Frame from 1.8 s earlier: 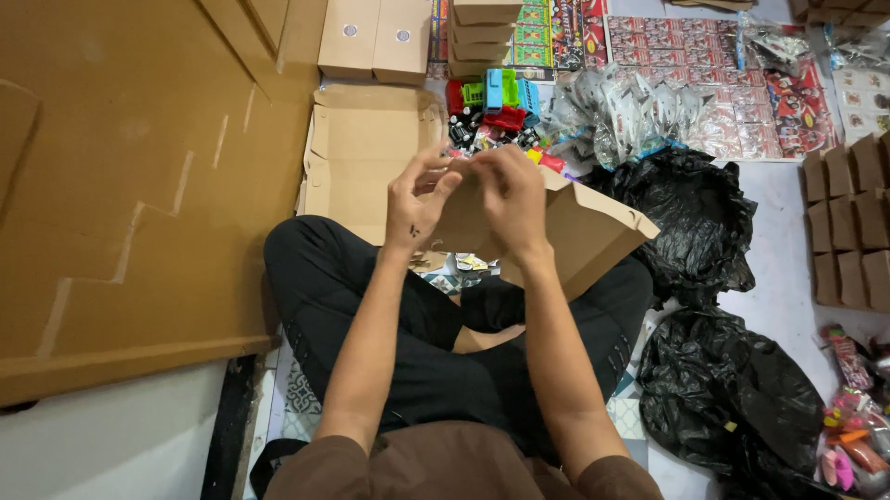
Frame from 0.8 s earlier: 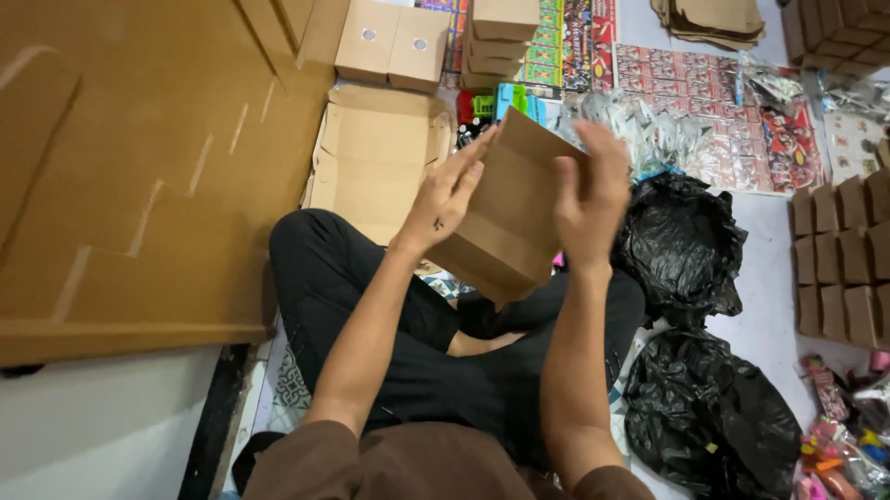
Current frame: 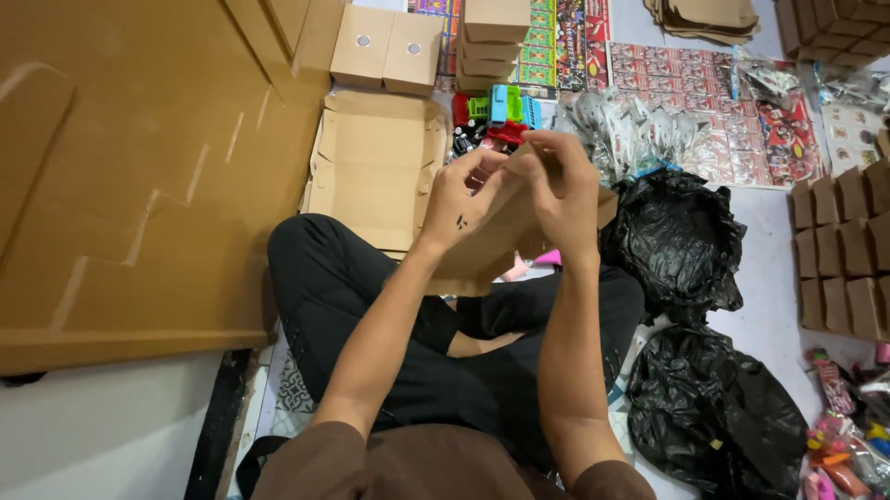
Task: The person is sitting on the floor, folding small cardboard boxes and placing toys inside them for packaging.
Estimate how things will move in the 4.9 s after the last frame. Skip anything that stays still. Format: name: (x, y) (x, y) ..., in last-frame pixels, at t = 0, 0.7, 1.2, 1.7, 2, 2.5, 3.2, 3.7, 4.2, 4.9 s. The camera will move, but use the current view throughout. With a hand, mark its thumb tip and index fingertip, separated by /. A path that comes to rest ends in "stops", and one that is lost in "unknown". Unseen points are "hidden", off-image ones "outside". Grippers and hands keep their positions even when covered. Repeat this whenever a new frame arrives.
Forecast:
brown cardboard box with hinged lid: (503, 229) (497, 227) (498, 222) (500, 218) (505, 211) (497, 219) (516, 205) (526, 235) (528, 243) (528, 234)
left hand: (508, 174)/(512, 162) (515, 182)/(523, 177) (508, 183)/(508, 184) (516, 181)/(518, 166) (501, 183)/(496, 176) (497, 183)/(491, 180) (485, 190)/(484, 168) (495, 193)/(490, 168) (479, 191)/(472, 170) (455, 173)/(470, 161)
right hand: (523, 152)/(522, 139) (547, 157)/(543, 161) (545, 173)/(548, 172) (542, 178)/(547, 184) (547, 189)/(541, 184) (538, 195)/(537, 194) (534, 189)/(526, 187) (518, 194)/(513, 194) (510, 196)/(508, 195) (514, 171)/(512, 174)

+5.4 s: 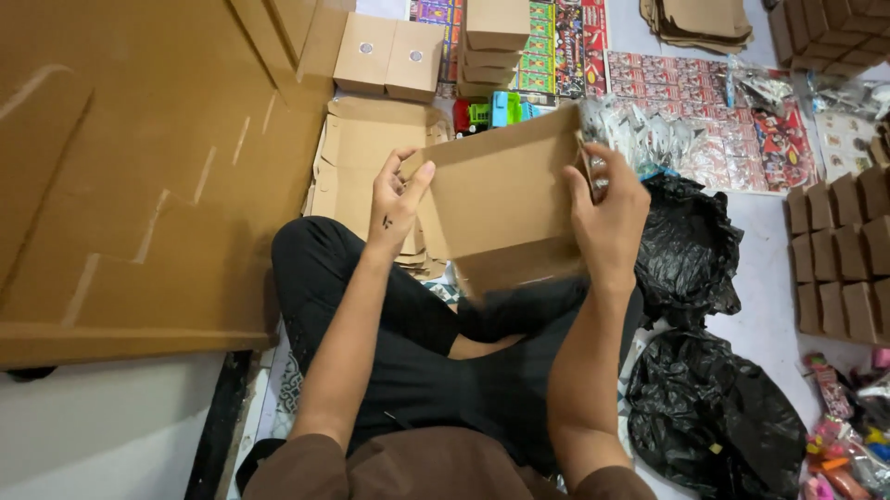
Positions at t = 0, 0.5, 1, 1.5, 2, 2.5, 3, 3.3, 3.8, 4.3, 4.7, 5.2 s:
brown cardboard box with hinged lid: (506, 219) (503, 242) (499, 227) (472, 252) (468, 260) (462, 258) (456, 257) (458, 259) (457, 260) (465, 258) stops
left hand: (423, 169)/(418, 148) (433, 195)/(434, 169) (443, 164)/(463, 99) (418, 184)/(428, 163) (492, 196)/(507, 179) (531, 225)/(527, 207) (534, 223)/(528, 221) (531, 231)/(530, 227) (525, 233)/(526, 229) (525, 233)/(526, 232) (522, 229)/(527, 229) (518, 230)/(519, 230)
right hand: (565, 168)/(584, 148) (575, 206)/(581, 178) (582, 216)/(585, 175) (545, 233)/(553, 200) (535, 236)/(546, 208) (543, 230)/(558, 206) (545, 232)/(546, 222) (533, 234)/(536, 228) (532, 235)/(535, 230) (525, 236)/(532, 231) stops

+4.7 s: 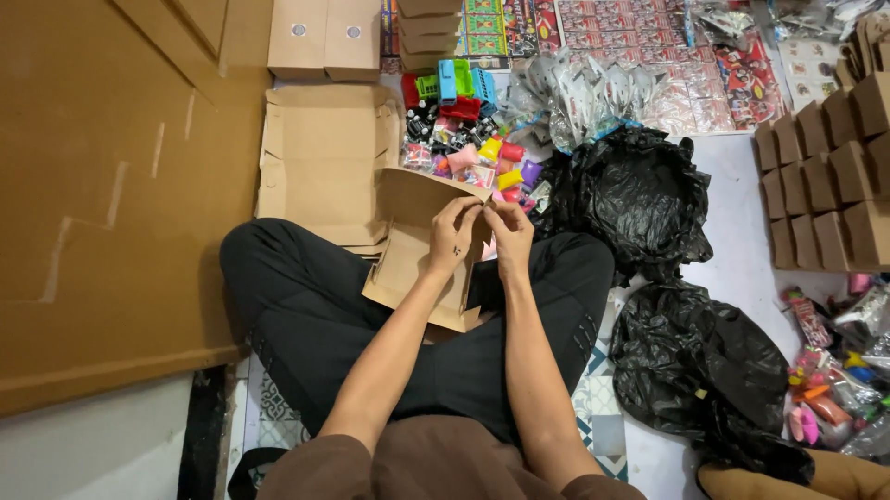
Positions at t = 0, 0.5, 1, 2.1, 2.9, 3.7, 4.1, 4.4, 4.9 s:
brown cardboard box with hinged lid: (427, 243) (429, 243) (430, 239) (433, 239) (438, 239) (439, 237) (434, 236) (435, 231) (448, 227)
left hand: (479, 205)/(485, 205) (478, 205)/(480, 205) (474, 202)/(479, 204) (482, 198)/(483, 199) (490, 190)/(493, 191) (482, 197)/(484, 193) (485, 187)/(486, 184) (484, 187)/(484, 182) (476, 187)/(478, 188)
right hand: (484, 210)/(490, 205) (480, 212)/(487, 207) (485, 208)/(487, 204) (489, 206)/(491, 201) (501, 199)/(504, 195) (491, 199)/(491, 197) (495, 191)/(497, 187) (498, 193)/(498, 190) (485, 199)/(489, 189)

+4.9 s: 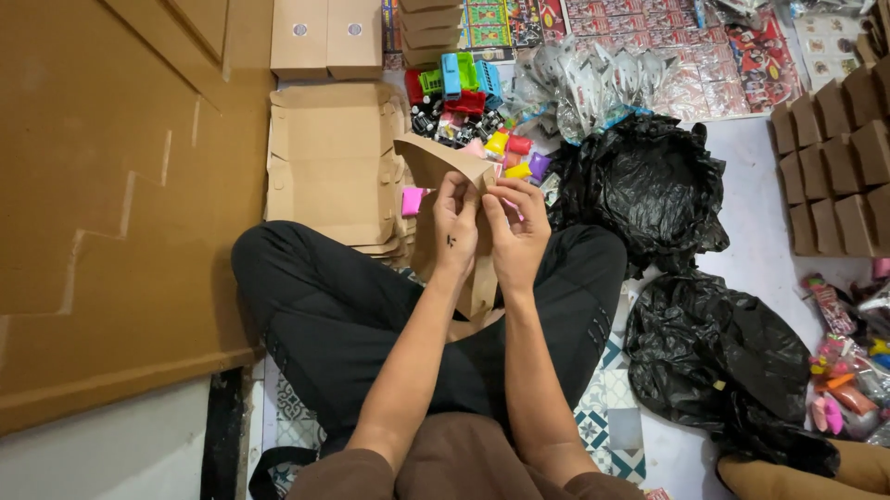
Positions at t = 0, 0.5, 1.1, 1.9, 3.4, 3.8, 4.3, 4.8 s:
brown cardboard box with hinged lid: (448, 225) (456, 218) (467, 203) (462, 199) (464, 218) (462, 234) (456, 237) (450, 255)
left hand: (475, 183)/(478, 184) (487, 189)/(491, 180) (502, 190)/(499, 188) (499, 189)/(495, 196) (391, 168)/(396, 133) (383, 208)/(392, 168) (388, 200)/(394, 189) (398, 206)/(403, 197)
right hand: (484, 196)/(489, 185) (505, 196)/(517, 189) (503, 197)/(521, 196) (497, 205)/(514, 211) (568, 140)/(563, 127) (392, 194)/(396, 169) (420, 190)/(425, 183) (427, 204)/(431, 196)

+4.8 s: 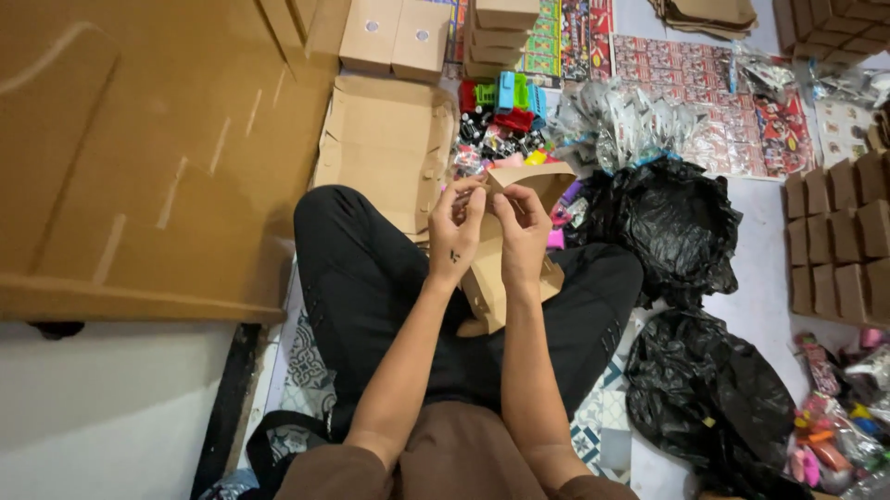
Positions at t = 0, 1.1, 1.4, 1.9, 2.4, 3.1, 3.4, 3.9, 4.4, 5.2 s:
brown cardboard box with hinged lid: (515, 243) (502, 229) (496, 226) (503, 236) (497, 234) (499, 239) (504, 243) stops
left hand: (483, 191)/(485, 186) (450, 175)/(455, 175) (444, 171)/(450, 169) (457, 179)/(456, 169) (475, 175)/(471, 171) (470, 186)/(471, 181) (473, 191)/(474, 182) (478, 200)/(480, 191) (473, 202)/(464, 174) (486, 250)/(476, 168)
right hand: (500, 197)/(504, 190) (474, 179)/(480, 169) (466, 173)/(472, 163) (473, 178)/(482, 170) (483, 177)/(491, 169) (483, 187)/(489, 178) (485, 191)/(491, 184) (488, 198)/(491, 192) (482, 198)/(488, 194) (483, 184)/(483, 195)

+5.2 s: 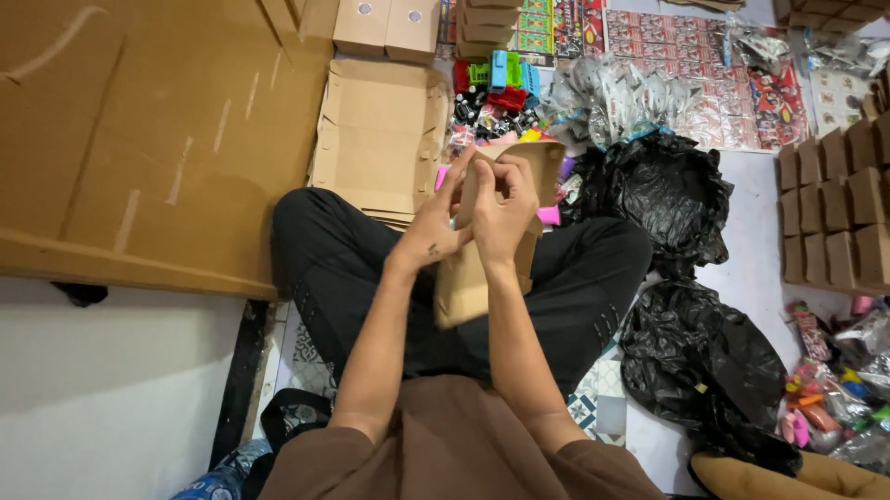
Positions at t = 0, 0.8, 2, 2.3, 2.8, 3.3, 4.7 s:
brown cardboard box with hinged lid: (501, 225) (459, 171) (472, 158) (471, 153) (470, 155) (471, 155) (459, 156)
left hand: (483, 228)/(472, 147) (402, 139)/(384, 117) (484, 220)/(470, 210) (480, 217)/(472, 213) (472, 212)/(471, 212) (474, 215)/(472, 211) (481, 212)/(480, 204)
right hand: (479, 162)/(479, 174) (516, 196)/(512, 191) (501, 204)/(503, 198) (501, 203)/(502, 199) (477, 212)/(490, 206) (476, 215)/(486, 209) (490, 211)/(492, 209)

